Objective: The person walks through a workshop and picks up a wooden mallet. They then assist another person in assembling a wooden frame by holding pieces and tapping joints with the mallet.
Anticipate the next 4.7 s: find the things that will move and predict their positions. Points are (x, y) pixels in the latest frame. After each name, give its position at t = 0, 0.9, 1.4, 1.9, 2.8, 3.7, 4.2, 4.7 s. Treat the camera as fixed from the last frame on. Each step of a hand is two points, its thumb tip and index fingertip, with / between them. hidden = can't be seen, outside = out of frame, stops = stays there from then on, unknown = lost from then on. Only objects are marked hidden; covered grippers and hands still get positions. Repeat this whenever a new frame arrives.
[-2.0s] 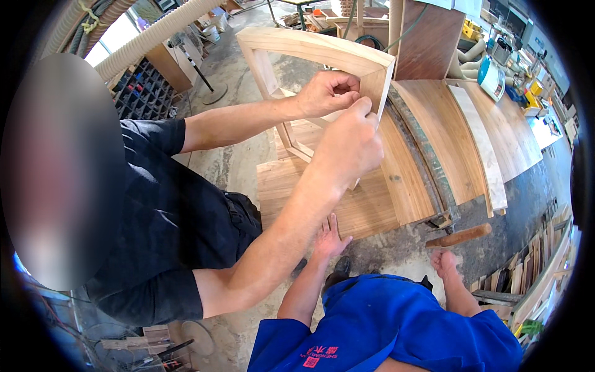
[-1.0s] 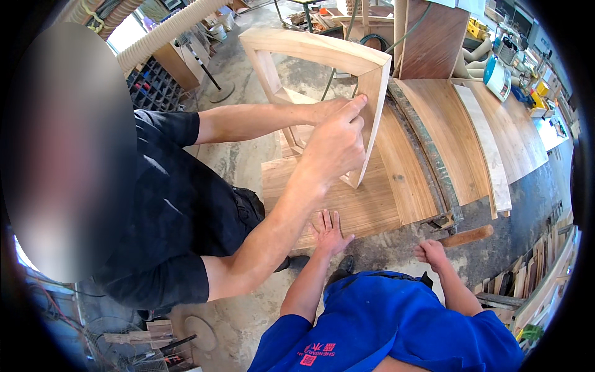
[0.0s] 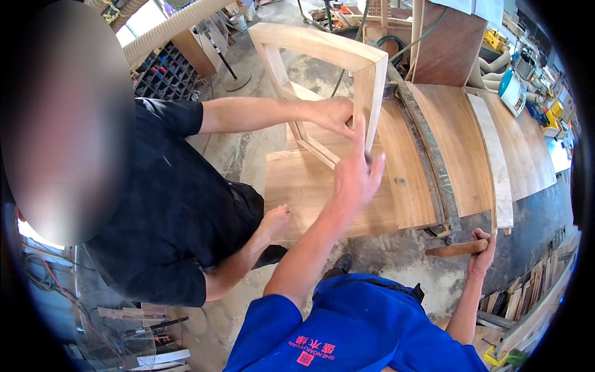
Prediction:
wooden T-handle of bar clamp: (457, 249) (455, 247) (454, 247) (456, 248) (446, 251) (442, 250) (440, 250) (454, 263)
left hand: (379, 158)/(352, 120) (384, 143)/(358, 102) (382, 154)/(356, 116) (376, 177)/(354, 145) (347, 236)/(349, 216) (348, 235)/(327, 214) (357, 226)/(317, 213) (350, 241)/(309, 229)
right hand: (495, 235)/(482, 233) (489, 229)/(481, 229) (488, 229)/(477, 229) (490, 231)/(479, 231) (431, 248)/(430, 248) (414, 258)/(411, 253) (456, 251)/(451, 250) (438, 266)/(450, 261)

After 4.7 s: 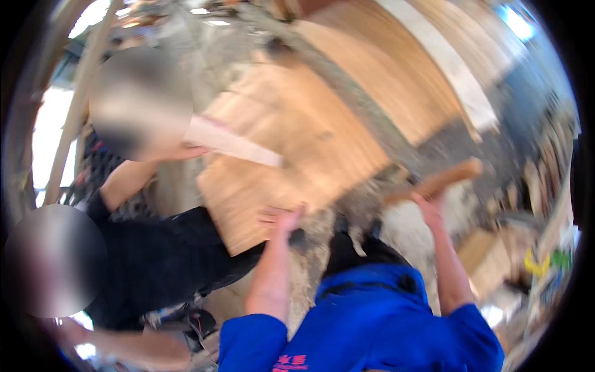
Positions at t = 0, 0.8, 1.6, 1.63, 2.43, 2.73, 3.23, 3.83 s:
wooden T-handle of bar clamp: (434, 184) (406, 192) (407, 186) (409, 184) (408, 188) (426, 171) stops
left hand: (306, 205)/(263, 210) (298, 194)/(255, 198) (298, 195)/(254, 199) (298, 194)/(254, 199) (303, 191)/(259, 197) stops
right hand: (415, 195)/(428, 182) (406, 191)/(413, 176) (377, 230)/(371, 208) (376, 224)/(371, 203) (418, 204)/(407, 182) (391, 192)/(384, 180) (455, 158)/(444, 146) (405, 176)/(397, 171)

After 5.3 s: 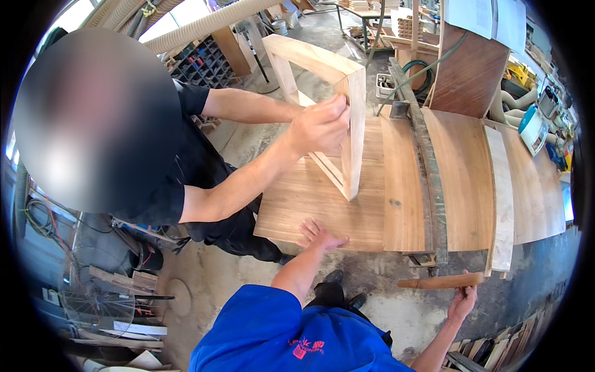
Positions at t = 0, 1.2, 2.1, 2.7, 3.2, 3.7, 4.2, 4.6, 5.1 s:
wooden T-handle of bar clamp: (442, 282) (432, 286) (425, 284) (442, 280) (446, 283) stops
right hand: (465, 289)/(467, 274) (448, 282)/(441, 273) (394, 293)/(401, 279) (408, 278)/(410, 271) (417, 282)/(415, 278) (420, 287)/(415, 283) stops

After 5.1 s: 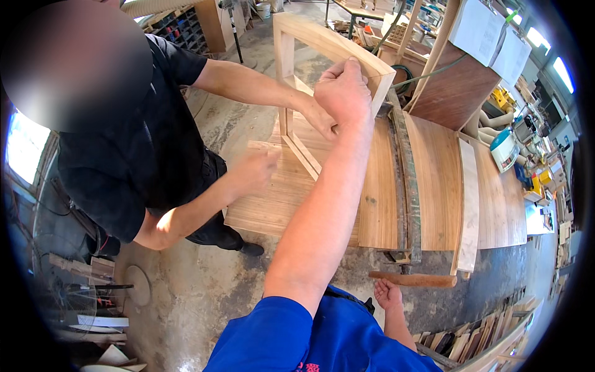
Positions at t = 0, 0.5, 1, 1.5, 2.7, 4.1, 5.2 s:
wooden T-handle of bar clamp: (414, 280) (413, 280) (414, 282) (415, 284) (404, 274) (411, 275) (400, 279)
left hand: (350, 60)/(353, 65) (365, 68)/(365, 69) (375, 84)/(371, 77) (370, 100)/(364, 93) (329, 250)/(330, 238) (309, 250)/(309, 240) (310, 250)/(310, 239)
right hand: (387, 280)/(383, 279) (387, 281)/(383, 280) (387, 282)/(383, 281) (388, 283)/(383, 283) (415, 269)/(406, 265) (384, 274)/(379, 267) (369, 285)/(374, 272)

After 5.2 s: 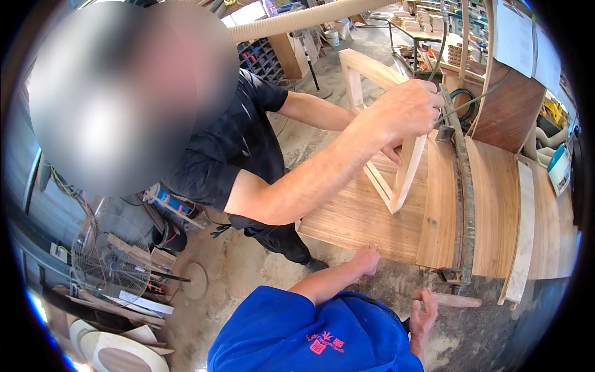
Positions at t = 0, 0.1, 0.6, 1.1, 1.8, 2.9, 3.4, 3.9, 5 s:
wooden T-handle of bar clamp: (447, 299) (448, 300) (460, 302) (453, 302) (449, 300) stops
right hand: (418, 302)/(425, 290) (412, 300)/(416, 290) (439, 301)/(426, 290) (472, 298)/(471, 295) (430, 305)/(435, 294) (461, 302)/(453, 297) (463, 298)/(457, 292) stops

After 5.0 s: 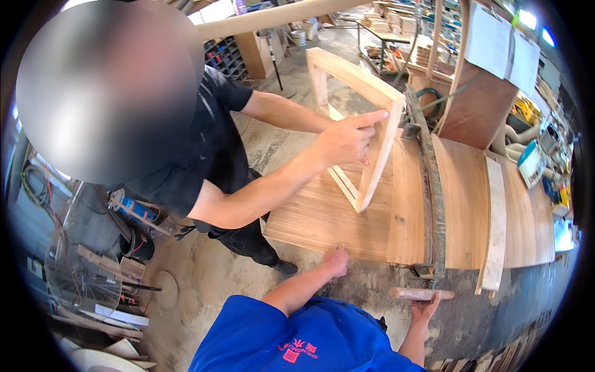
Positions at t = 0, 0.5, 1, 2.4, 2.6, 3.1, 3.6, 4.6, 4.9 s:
wooden T-handle of bar clamp: (421, 294) (430, 295) (436, 296) stops
left hand: (341, 266)/(343, 252) (340, 265)/(341, 253) (394, 219)/(387, 185) (386, 101)/(384, 99) (386, 100)/(385, 100) (389, 116)/(387, 112) (386, 194)/(385, 193) (343, 260)/(344, 254) (343, 261)/(345, 253)
right hand: (439, 292)/(432, 286) (425, 292)/(441, 296) (418, 294)/(443, 300) (422, 297)/(447, 298) (423, 298)/(447, 298) unknown

